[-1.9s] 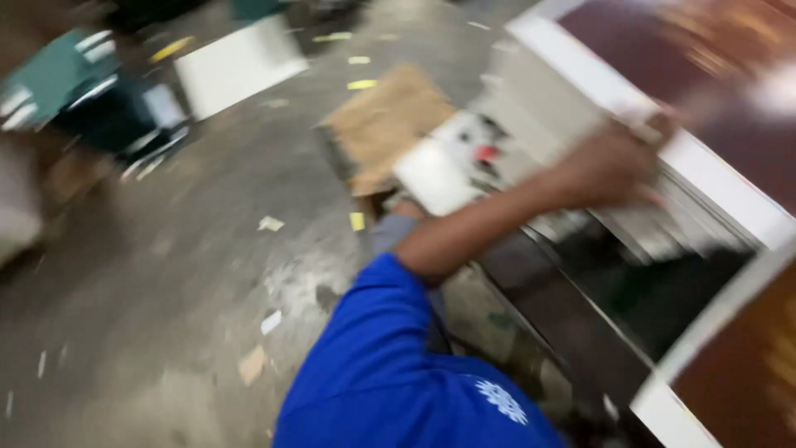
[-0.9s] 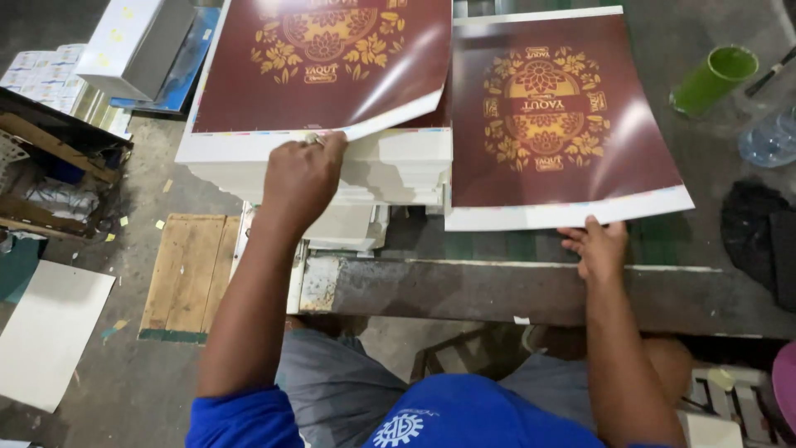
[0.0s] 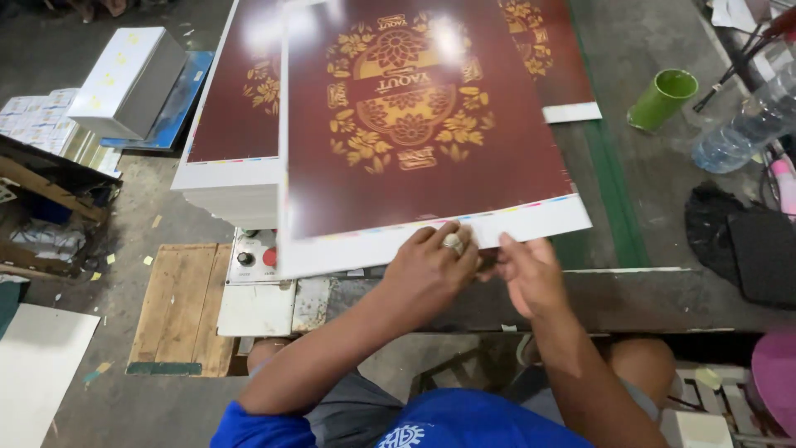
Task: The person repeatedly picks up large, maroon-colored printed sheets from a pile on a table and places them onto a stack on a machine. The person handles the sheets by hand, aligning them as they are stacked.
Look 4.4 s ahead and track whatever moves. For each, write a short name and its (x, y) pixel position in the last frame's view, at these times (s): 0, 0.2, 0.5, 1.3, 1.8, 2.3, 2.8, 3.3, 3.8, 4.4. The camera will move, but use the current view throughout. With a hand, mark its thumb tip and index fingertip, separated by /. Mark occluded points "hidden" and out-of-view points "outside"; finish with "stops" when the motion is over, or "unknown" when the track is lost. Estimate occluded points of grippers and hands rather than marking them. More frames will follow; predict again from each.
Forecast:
maroon printed sheet: (405, 90) (470, 117) (535, 178) (547, 93) (547, 93) (547, 93) hidden hidden hidden hidden
maroon printed sheet: (249, 77) (249, 77) (249, 77) (302, 78) (404, 157) (552, 185) (533, 201) (519, 158) (519, 158) hidden
maroon printed sheet: hidden hidden hidden hidden (239, 101) (239, 101) (313, 97) (317, 93) (389, 141) (543, 182)
left hand: (462, 262)/(463, 230) (393, 208)/(382, 176) (365, 192)/(331, 150) (311, 157)/(313, 162) (482, 304)/(482, 271) (333, 190)/(314, 150) (293, 142)/(301, 141) (312, 168)/(313, 167) (439, 272)/(445, 246) (360, 186)/(337, 143)
right hand: (507, 239)/(495, 231) (582, 264)/(586, 249) (630, 319)/(634, 307) (586, 229)/(584, 220) (524, 270)/(513, 253) (657, 326)/(660, 320) (628, 317)/(631, 304) (611, 287)/(607, 278) (514, 292)/(504, 258) (639, 336)/(642, 327)

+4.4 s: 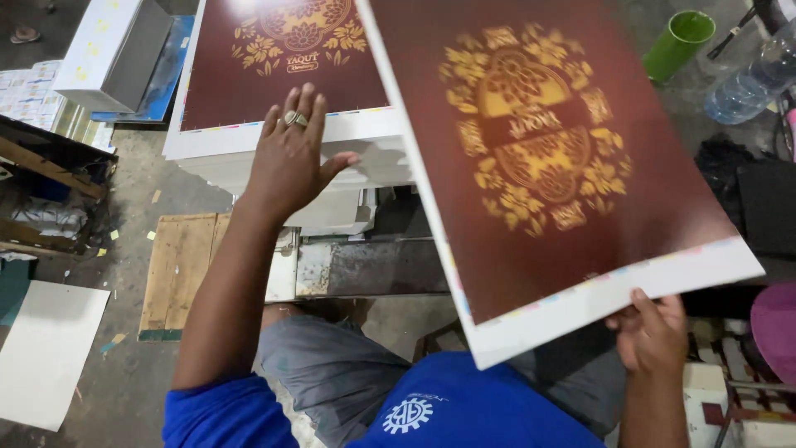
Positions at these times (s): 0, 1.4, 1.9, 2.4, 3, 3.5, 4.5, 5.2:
maroon printed sheet: (537, 131) (528, 82) hidden hidden hidden hidden hidden hidden
maroon printed sheet: (296, 27) (327, 48) (442, 77) (559, 157) (532, 151) (521, 98) (521, 98) hidden
maroon printed sheet: hidden (187, 75) (187, 75) (187, 75) (318, 53) (311, 65) (556, 156) (531, 154)
maroon printed sheet: hidden hidden hidden hidden hidden (174, 82) (174, 82) (326, 70)
left hand: (350, 144)/(323, 99) (370, 189)/(372, 169) (416, 200)/(407, 171) (340, 144)/(314, 105) (330, 143)/(328, 146) (379, 209)/(378, 185) (326, 138)/(313, 106) (347, 175)/(344, 167)
right hand: (636, 289)/(639, 281) (571, 246)/(570, 230) (569, 236)/(567, 219) (651, 314)/(653, 310) (613, 274)/(614, 261) (595, 248)/(598, 231) (650, 308)/(652, 303) (610, 280)/(611, 268)

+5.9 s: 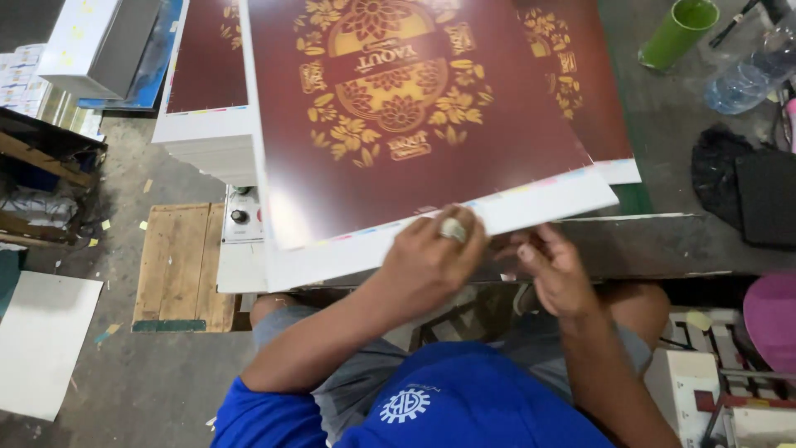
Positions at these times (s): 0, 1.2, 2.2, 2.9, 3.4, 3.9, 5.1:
maroon printed sheet: (388, 65) (541, 173) (531, 82) hidden hidden hidden hidden
maroon printed sheet: (209, 50) (242, 40) (330, 68) (495, 107) (547, 180) (512, 158) (594, 96)
maroon printed sheet: hidden hidden (240, 72) (240, 72) (240, 72) (240, 118) (448, 162)
left hand: (466, 252)/(473, 219) (274, 61)/(277, 75) (407, 209)/(403, 188) (339, 129)/(312, 100) (323, 128)/(300, 105) (298, 122)/(293, 126) (427, 274)/(433, 254)
right hand: (530, 242)/(523, 218) (643, 304)/(648, 291) (563, 234)/(562, 216) (616, 265)/(620, 252) (641, 325)/(643, 322) (596, 261)/(603, 248) (570, 291)/(568, 274)

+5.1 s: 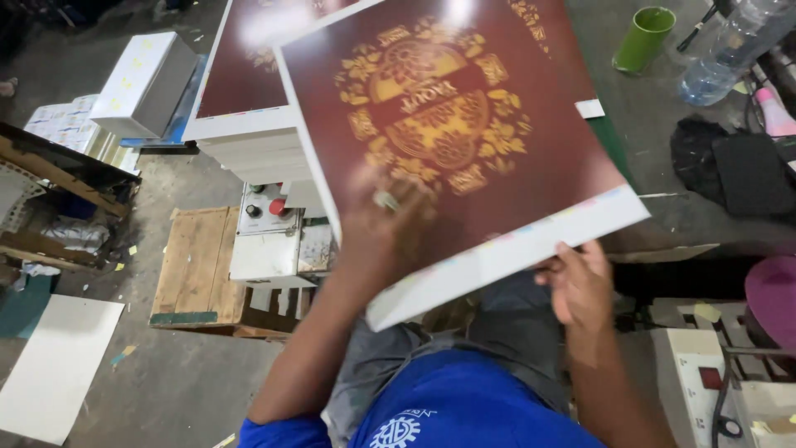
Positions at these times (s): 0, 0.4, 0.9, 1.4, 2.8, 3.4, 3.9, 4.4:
maroon printed sheet: (433, 109) (546, 129) (530, 147) (508, 108) outside hidden hidden hidden
maroon printed sheet: (249, 56) (249, 56) (313, 44) (298, 62) (522, 137) (510, 136) (493, 86) (505, 24)
maroon printed sheet: hidden hidden hidden hidden (282, 13) (294, 40) (284, 30) (394, 69)
left hand: (420, 210)/(424, 190) (366, 124)/(320, 86) (324, 114)/(317, 120) (332, 139)/(325, 142) (336, 133)/(290, 84) (306, 116)/(300, 111) (277, 120)/(285, 114) (447, 232)/(440, 197)
right hand: (559, 244)/(557, 230) (650, 267)/(657, 250) (611, 262)/(618, 242) (579, 194)/(581, 183) (621, 288)/(624, 284) (597, 252)/(603, 239) (573, 179)/(571, 175) (480, 219)/(473, 203)

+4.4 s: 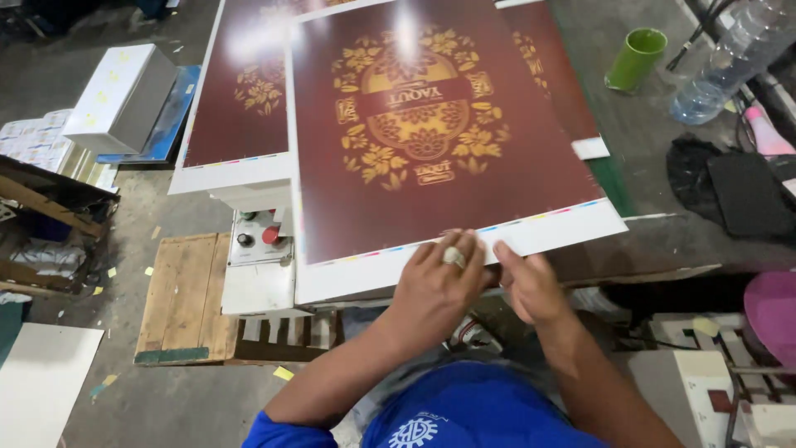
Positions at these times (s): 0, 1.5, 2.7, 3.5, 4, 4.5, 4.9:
maroon printed sheet: (419, 106) (521, 134) hidden hidden hidden hidden hidden
maroon printed sheet: (249, 81) (318, 70) (544, 133) (527, 147) (523, 111) hidden hidden
maroon printed sheet: hidden hidden (313, 58) (318, 71) (335, 80) (470, 94) (563, 155)
left hand: (478, 273)/(472, 239) (318, 154)/(315, 136) (345, 181)/(317, 139) (317, 159)/(315, 143) (345, 190)/(350, 166) (416, 238)/(409, 199) (330, 177)/(313, 144)
right hand: (502, 250)/(493, 232) (580, 227)/(582, 220) (648, 292)/(651, 284) (617, 258)/(620, 248) (592, 247)/(592, 233) (578, 237)/(575, 223) (650, 302)/(652, 300)

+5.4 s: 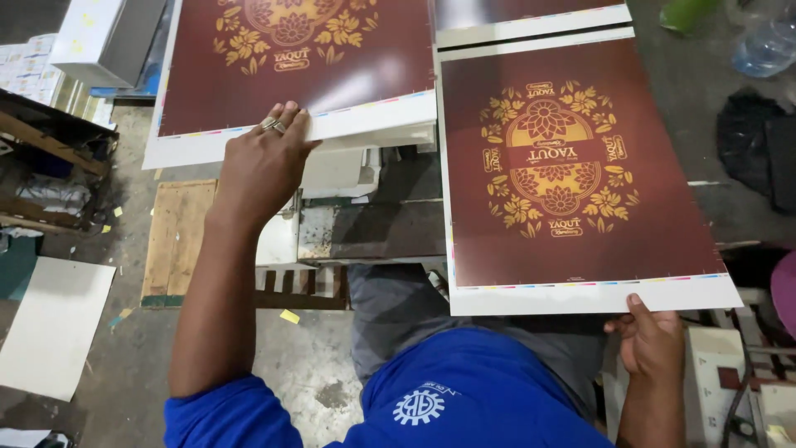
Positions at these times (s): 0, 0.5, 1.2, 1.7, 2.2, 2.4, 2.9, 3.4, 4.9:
maroon printed sheet: (555, 159) (537, 103) (580, 40) hidden hidden hidden hidden hidden hidden
maroon printed sheet: (296, 27) (290, 29) (375, 56) (464, 57) (579, 131) (555, 151) (542, 91) (565, 49) hidden
maroon printed sheet: hidden hidden (208, 53) (208, 53) (290, 30) (289, 29) (289, 25) (355, 50) (546, 123)
maroon printed sheet: hidden hidden hidden hidden hidden hidden hidden (182, 60) (288, 36)
left hand: (311, 138)/(299, 113) (294, 127)/(292, 112) (474, 252)/(477, 205) (377, 179)/(376, 143) (308, 110)/(303, 97) (304, 123)/(302, 109) (306, 126)/(307, 107) (423, 208)/(429, 176) (319, 147)/(315, 118)
right hand: (632, 294)/(637, 281) (626, 218)/(618, 213) (560, 214)/(543, 184) (595, 218)/(599, 203) (663, 295)/(665, 291) (650, 292)/(653, 283) (623, 198)/(620, 190) (559, 213)/(555, 192) (634, 240)/(638, 229)

